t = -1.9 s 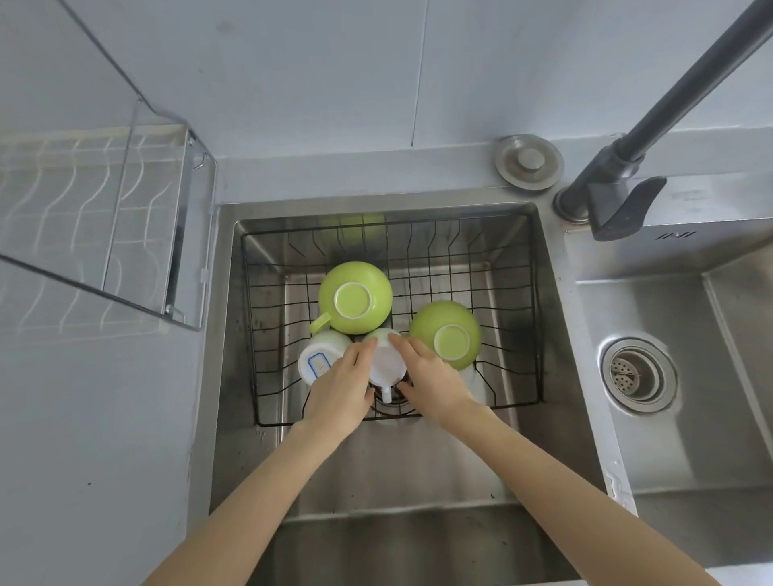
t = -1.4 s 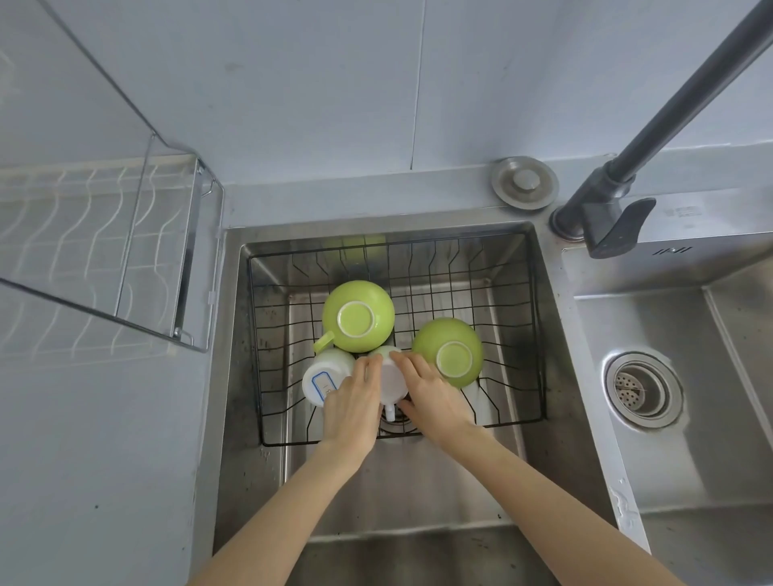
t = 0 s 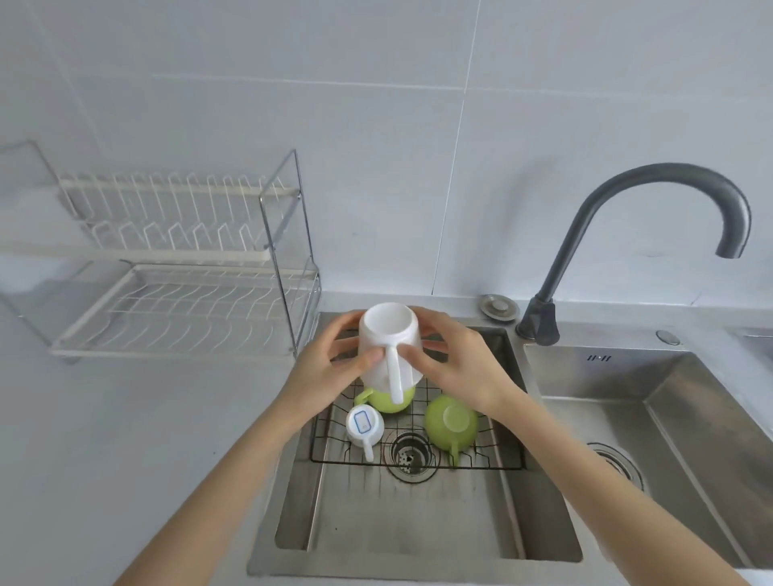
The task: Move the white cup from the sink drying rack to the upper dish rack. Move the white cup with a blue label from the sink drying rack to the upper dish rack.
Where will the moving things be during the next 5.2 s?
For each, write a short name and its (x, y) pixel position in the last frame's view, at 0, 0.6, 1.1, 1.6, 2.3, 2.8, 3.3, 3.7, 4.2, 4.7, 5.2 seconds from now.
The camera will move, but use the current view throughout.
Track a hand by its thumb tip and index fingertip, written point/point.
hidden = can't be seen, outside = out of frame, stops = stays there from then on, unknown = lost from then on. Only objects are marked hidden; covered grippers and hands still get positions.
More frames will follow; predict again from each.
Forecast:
plain white mug: (390, 346) (264, 259) (178, 164) (207, 184) (219, 216) stops
left hand: (381, 352)/(378, 315) (238, 265)/(247, 218) (156, 155)/(149, 115) (192, 175)/(196, 153) (205, 210)/(212, 190) (169, 161)/(179, 137) (259, 191)/(267, 152) (343, 265)/(344, 224) (362, 352)/(358, 314) (353, 409)/(354, 378) (359, 432)/(353, 398)
right hand: (397, 346)/(399, 307) (271, 269)/(281, 202) (173, 163)/(186, 102) (203, 184)/(217, 149) (212, 216)/(231, 191) (206, 176)/(206, 146) (296, 219)/(298, 157) (386, 280)/(386, 234) (407, 362)/(400, 324) (396, 408)/(382, 380) (387, 432)/(372, 400)

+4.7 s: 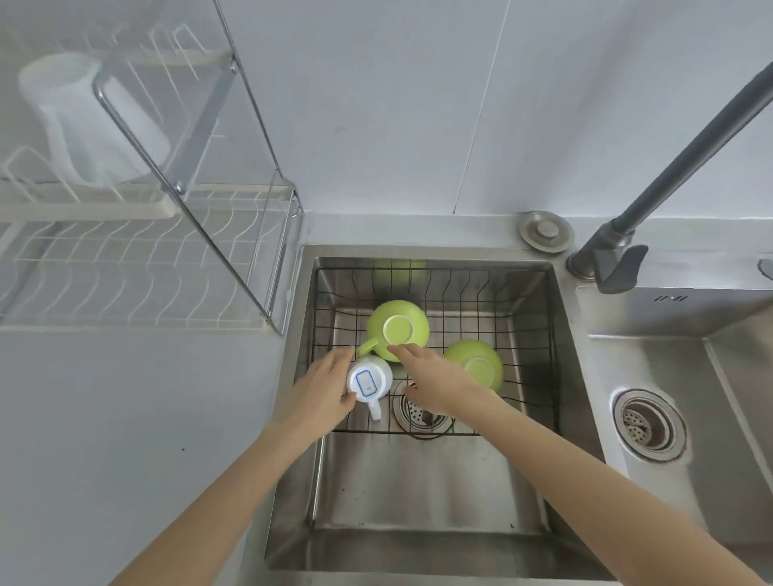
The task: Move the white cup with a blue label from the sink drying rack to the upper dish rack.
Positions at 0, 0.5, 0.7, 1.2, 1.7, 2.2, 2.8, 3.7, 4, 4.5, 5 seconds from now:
white mug with blue label: (370, 379) (369, 382) (369, 384) (381, 376) (392, 365) (254, 386) outside outside outside outside outside
left hand: (354, 386)/(353, 342) (363, 395)/(355, 352) (366, 395)/(357, 356) (382, 392)/(379, 342) (395, 429)/(394, 327) (201, 501)/(184, 348) outside outside outside outside outside
right hand: (408, 382)/(389, 342) (397, 393)/(378, 353) (389, 391)/(376, 355) (392, 388)/(389, 342) (398, 408)/(391, 329) (243, 457)/(195, 303) outside outside outside outside outside

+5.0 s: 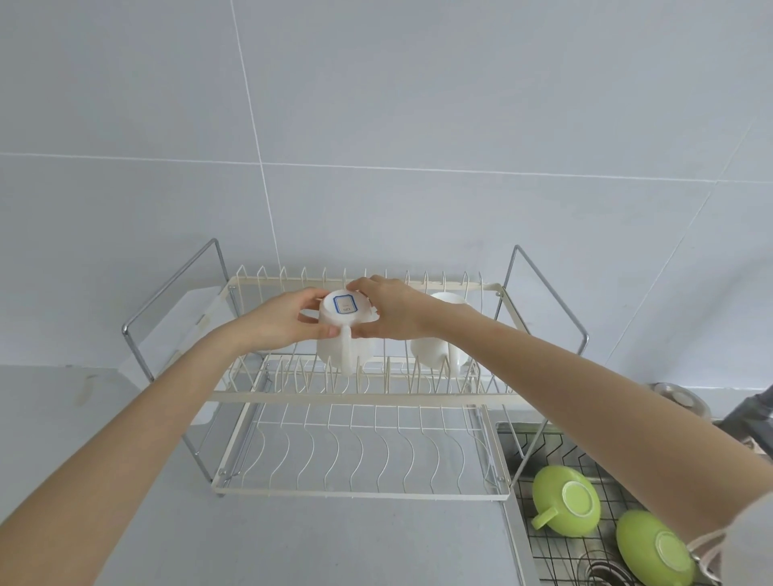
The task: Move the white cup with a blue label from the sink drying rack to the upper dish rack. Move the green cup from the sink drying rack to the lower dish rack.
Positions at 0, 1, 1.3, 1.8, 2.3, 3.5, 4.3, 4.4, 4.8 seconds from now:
round green cup: (655, 547) (655, 547) (655, 547) (655, 547) (655, 547) (654, 541) (669, 530) (678, 528) (715, 551)
left hand: (339, 331)/(343, 298) (558, 328)/(536, 247) (698, 357)/(666, 275) (769, 427)/(732, 346) (755, 473)/(710, 402) (674, 550)/(640, 531) (681, 532)/(639, 513) (688, 529)/(642, 509) (719, 549)/(667, 520)
right hand: (350, 330)/(349, 283) (620, 346)/(599, 263) outside/(743, 291) outside outside/(757, 416) (680, 549)/(668, 515) (692, 528)/(686, 499) (698, 526)/(693, 496) (733, 544)/(717, 501)

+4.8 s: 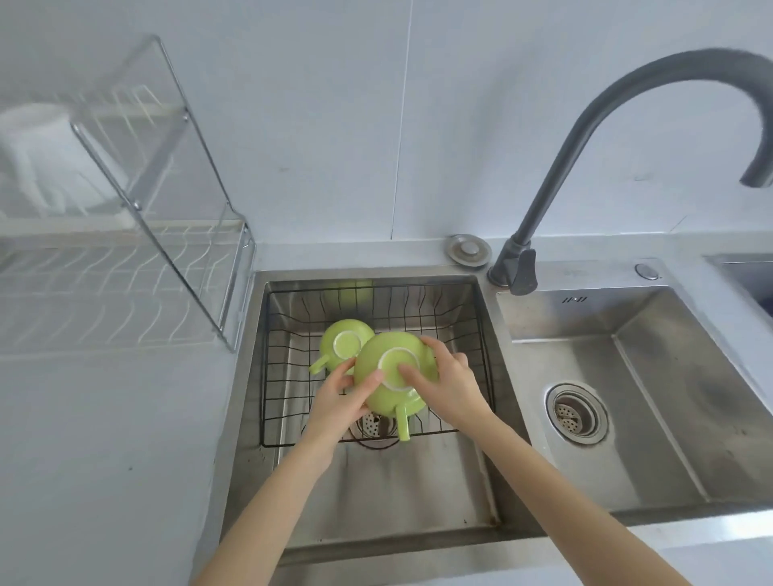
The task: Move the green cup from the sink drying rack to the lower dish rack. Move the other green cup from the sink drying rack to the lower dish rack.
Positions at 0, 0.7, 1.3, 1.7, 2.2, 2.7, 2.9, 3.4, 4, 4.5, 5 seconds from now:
round green cup: (396, 373) (233, 423) (98, 418) (103, 343) (146, 288) (164, 284) stops
left hand: (379, 370)/(363, 352) (204, 456)/(200, 404) (59, 453)/(47, 380) (71, 377)/(73, 317) (124, 296)/(130, 271) (145, 285)/(149, 270) (144, 283)/(148, 267) (100, 322)/(103, 282) (150, 401)/(160, 348) (277, 392)/(279, 346) (334, 364)/(327, 333)
right hand: (395, 364)/(416, 332) (219, 410)/(266, 363) (37, 449)/(142, 363) (56, 350)/(149, 298) (116, 280)/(177, 256) (144, 274)/(188, 272) (144, 274)/(188, 273) (117, 325)/(154, 274) (188, 419)/(221, 360) (308, 405)/(332, 357) (355, 380)/(373, 347)

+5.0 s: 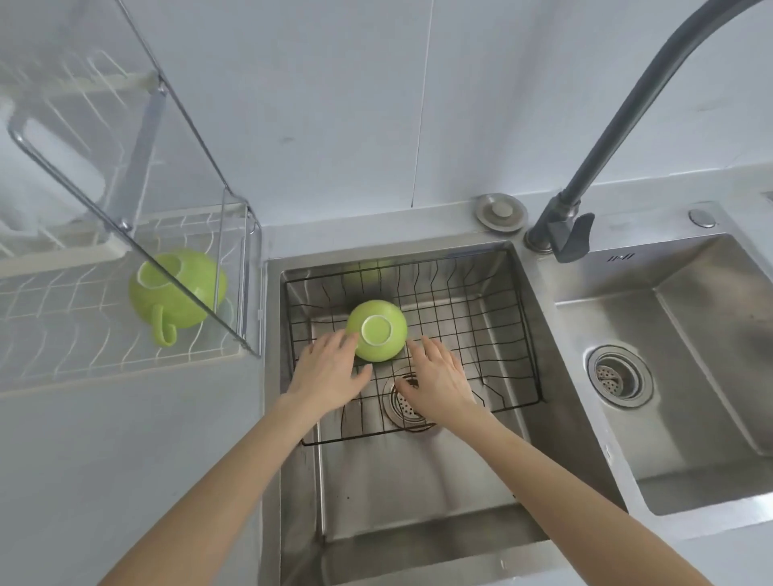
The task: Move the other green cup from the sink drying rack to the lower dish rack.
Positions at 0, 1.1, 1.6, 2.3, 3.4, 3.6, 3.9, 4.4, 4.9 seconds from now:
round green cup: (377, 330) (385, 329) (396, 351) (352, 425) (63, 452) (34, 417) (16, 350) (45, 308) (41, 311)
left hand: (372, 358)/(358, 324) (381, 326)/(362, 300) (386, 362)/(369, 330) (338, 475)/(308, 393) (52, 500)/(13, 422) (26, 460)/outside (8, 391)/outside (39, 337)/(19, 289) (30, 338)/(11, 290)
right hand: (395, 372)/(409, 333) (390, 339)/(399, 338) (415, 339)/(416, 339) (369, 404)/(380, 385) (13, 485)/(98, 381) outside/(71, 348) outside/(54, 293) (6, 310)/(60, 284) (18, 310)/(69, 299)

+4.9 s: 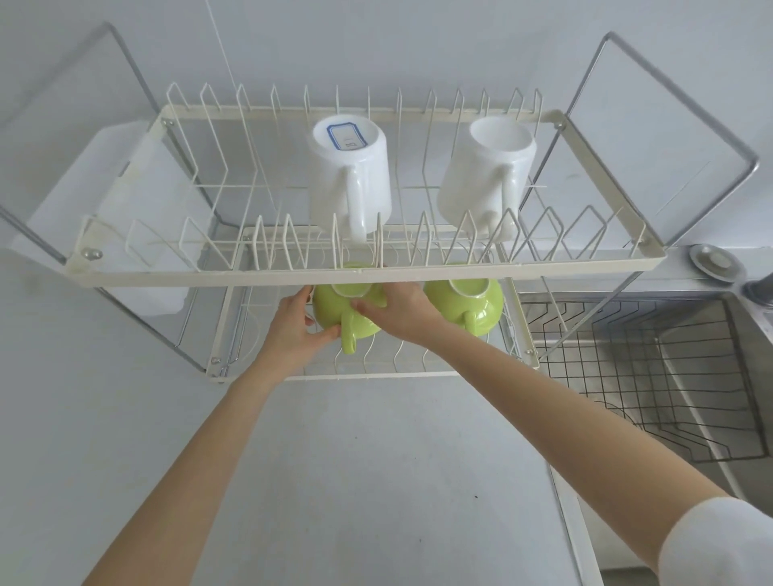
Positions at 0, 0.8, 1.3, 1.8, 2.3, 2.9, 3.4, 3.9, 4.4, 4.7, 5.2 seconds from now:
round green cup: (465, 301) (459, 299) (461, 300) (462, 301) (467, 307) (471, 314) (470, 315) (476, 319) stops
round green cup: (350, 302) (360, 302) (390, 302) (390, 302) (393, 308) (395, 312) (396, 313) (399, 325) stops
left hand: (345, 326)/(321, 279) (371, 315)/(333, 274) (399, 318)/(361, 273) (397, 319)/(359, 274) (400, 326)/(367, 282) (401, 332)/(367, 285) (403, 333)/(366, 285) (410, 346)/(376, 283) (451, 377)/(416, 299) (474, 358)/(433, 266) (409, 164)/(371, 82)
right hand: (352, 299)/(370, 294) (456, 317)/(492, 268) (463, 316)/(492, 270) (462, 318)/(492, 270) (466, 328)/(494, 279) (468, 335)/(501, 284) (468, 335)/(500, 282) (480, 351)/(503, 283) (532, 393)/(554, 298) (582, 373)/(609, 260) (598, 177)/(618, 63)

